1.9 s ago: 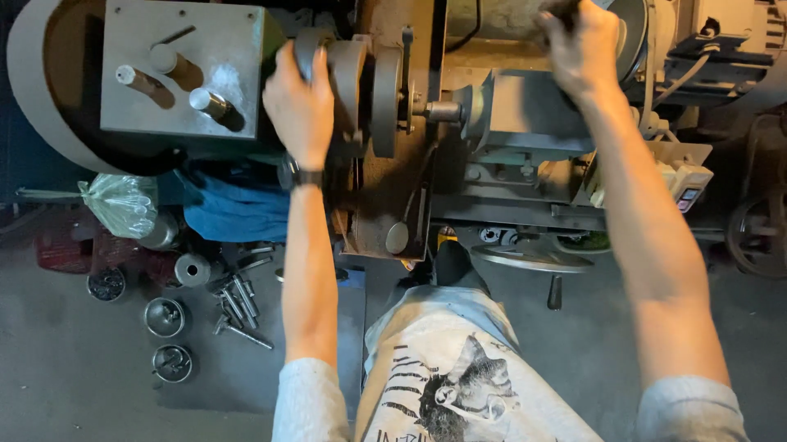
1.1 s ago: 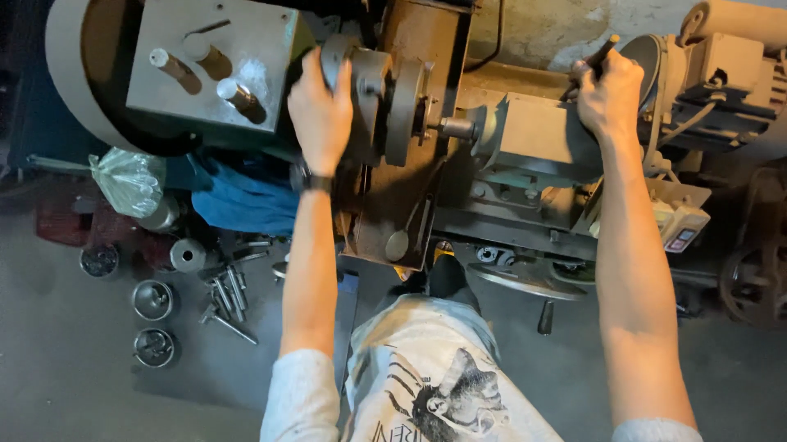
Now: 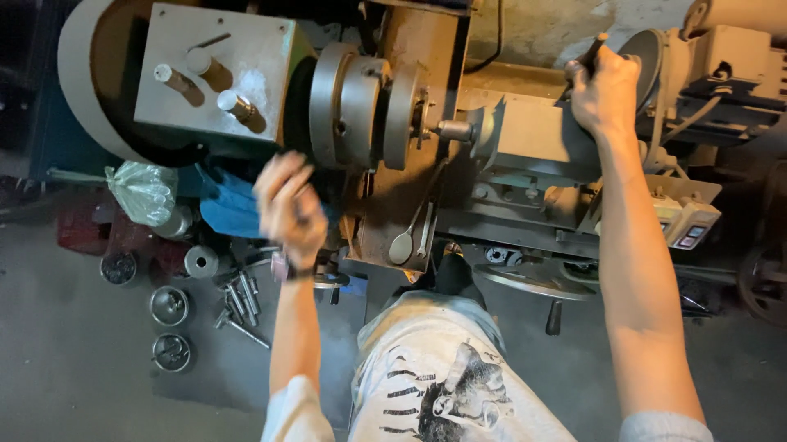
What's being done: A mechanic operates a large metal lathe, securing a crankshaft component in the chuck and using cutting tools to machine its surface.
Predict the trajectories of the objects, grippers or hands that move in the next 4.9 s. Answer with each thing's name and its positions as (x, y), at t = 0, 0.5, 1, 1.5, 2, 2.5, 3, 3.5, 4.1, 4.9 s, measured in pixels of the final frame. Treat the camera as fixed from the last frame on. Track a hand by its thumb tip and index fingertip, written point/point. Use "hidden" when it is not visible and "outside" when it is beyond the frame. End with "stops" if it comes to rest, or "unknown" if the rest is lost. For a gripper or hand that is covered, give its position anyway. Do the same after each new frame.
dark metal lever handle: (590, 55) (595, 56) (589, 55) (593, 54) (592, 58) (589, 58) (592, 57) (586, 57) (588, 57) (597, 34)
left hand: (305, 193)/(308, 171) (345, 57)/(323, 50) (327, 146)/(313, 131) (335, 147)/(306, 132) (302, 262)/(284, 264) (328, 112)/(323, 96) (337, 88)/(313, 67) (298, 279)/(277, 281) (319, 133)/(311, 116) (330, 124)/(297, 102)
right hand: (581, 64)/(579, 70) (587, 61)/(578, 71) (577, 63)/(577, 65) (584, 58)/(580, 66) (579, 63)/(577, 73) (576, 65)/(575, 70) (585, 67)/(579, 75) (576, 63)/(575, 69) (579, 65)/(574, 67) (574, 28)/(572, 32)

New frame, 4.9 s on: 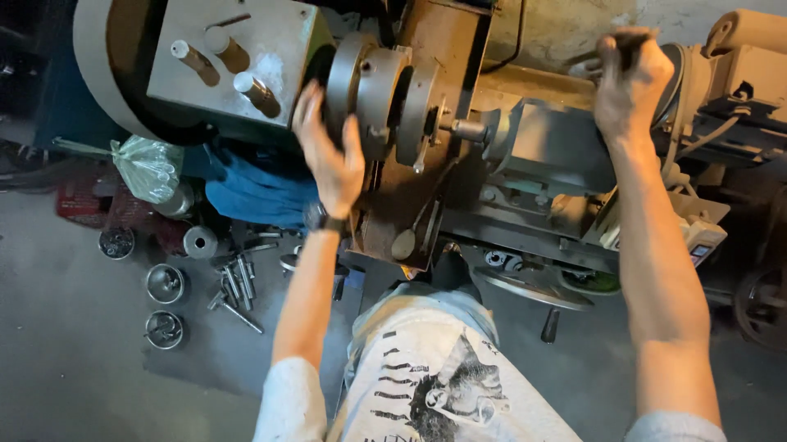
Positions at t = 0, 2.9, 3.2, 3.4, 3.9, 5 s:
dark metal lever handle: (628, 47) hidden hidden (617, 59) (626, 51) (622, 52)
left hand: (349, 117)/(317, 93) (370, 33)/(348, 30) (354, 100)/(331, 79) (354, 177)/(334, 162) (371, 41)/(356, 52) (281, 197)/(283, 184)

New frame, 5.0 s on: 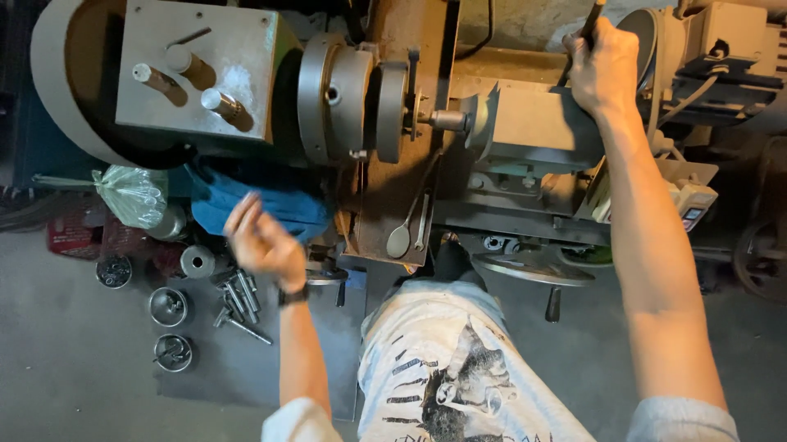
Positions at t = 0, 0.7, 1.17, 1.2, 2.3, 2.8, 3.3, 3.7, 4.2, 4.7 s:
small steel wrench: (423, 222) (423, 222) (423, 222) (423, 222) hidden hidden (422, 208) (438, 177) (422, 148) (420, 149)
left hand: (261, 213)/(261, 200) (326, 118)/(298, 99) (322, 77)/(309, 56) (329, 61)/(313, 41) unknown
right hand: (584, 36)/(576, 37) (589, 34)/(580, 35) (584, 35)/(580, 37) (585, 35)/(580, 36) (396, 207)/(390, 210) (418, 218)/(422, 199) (411, 220)/(409, 208) (437, 173)/(435, 169) (419, 143)/(421, 135) (419, 142)/(417, 137)

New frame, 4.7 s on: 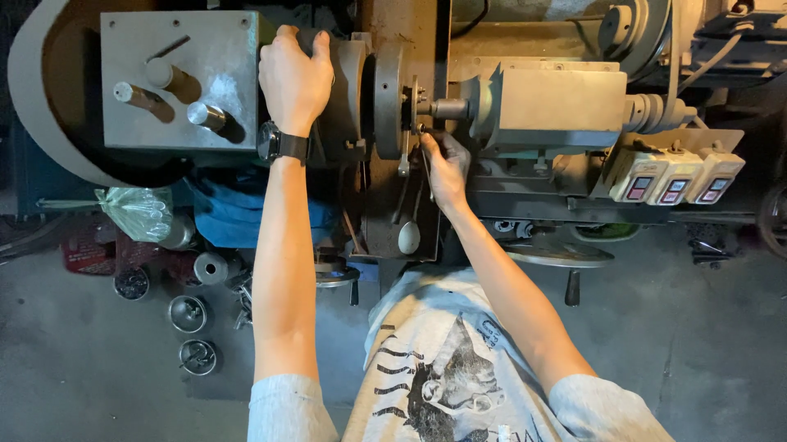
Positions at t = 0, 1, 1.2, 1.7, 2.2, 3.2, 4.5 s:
round metal lathe chuck: (342, 98) (338, 93) (334, 94) (327, 97) (334, 94) (338, 91) (310, 136)
small steel wrench: (425, 145) (422, 142) (431, 148) (426, 138) (427, 145) (425, 148) (401, 212)
left hand: (321, 33)/(298, 31) (316, 44)/(292, 33) (315, 47)/(290, 34) (318, 113)/(284, 95) (315, 82)/(287, 62) (318, 77)/(282, 52) (330, 216)/(319, 204)
right hand: (424, 138)/(421, 132) (421, 135)/(424, 128) (428, 140)/(433, 131) (425, 135)/(426, 130) (426, 134)/(427, 133) (421, 139)/(421, 134) (405, 206)/(392, 200)

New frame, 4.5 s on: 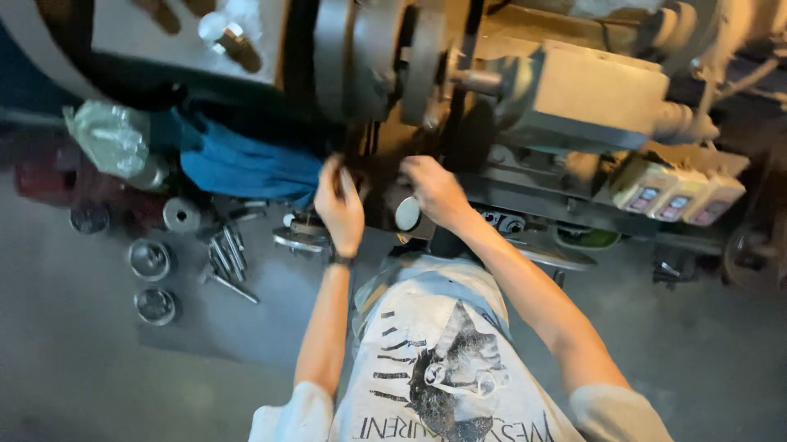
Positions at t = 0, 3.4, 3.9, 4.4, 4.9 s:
round metal lathe chuck: (363, 55) (363, 55) (371, 41) (372, 38) (382, 35)
small metal handwheel: (304, 241) (311, 232) (356, 240) stops
small steel wrench: (409, 182) (434, 178) stops
left hand: (339, 171)/(330, 156) (270, 222)/(266, 214) outside (351, 108)/(325, 85) outside

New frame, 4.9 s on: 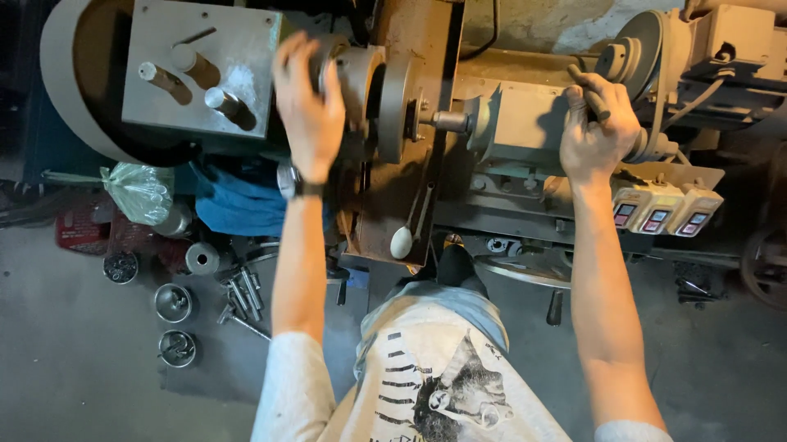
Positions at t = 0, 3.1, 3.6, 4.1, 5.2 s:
round metal lathe chuck: (352, 98) (352, 145) (352, 145) (352, 145) (342, 103)
small metal handwheel: (330, 275) (309, 261) (314, 269) stops
left hand: (329, 67)/(316, 49) (310, 269)/(281, 271) (294, 267)/(296, 269) (270, 250)/(281, 265) (332, 162)/(306, 145)

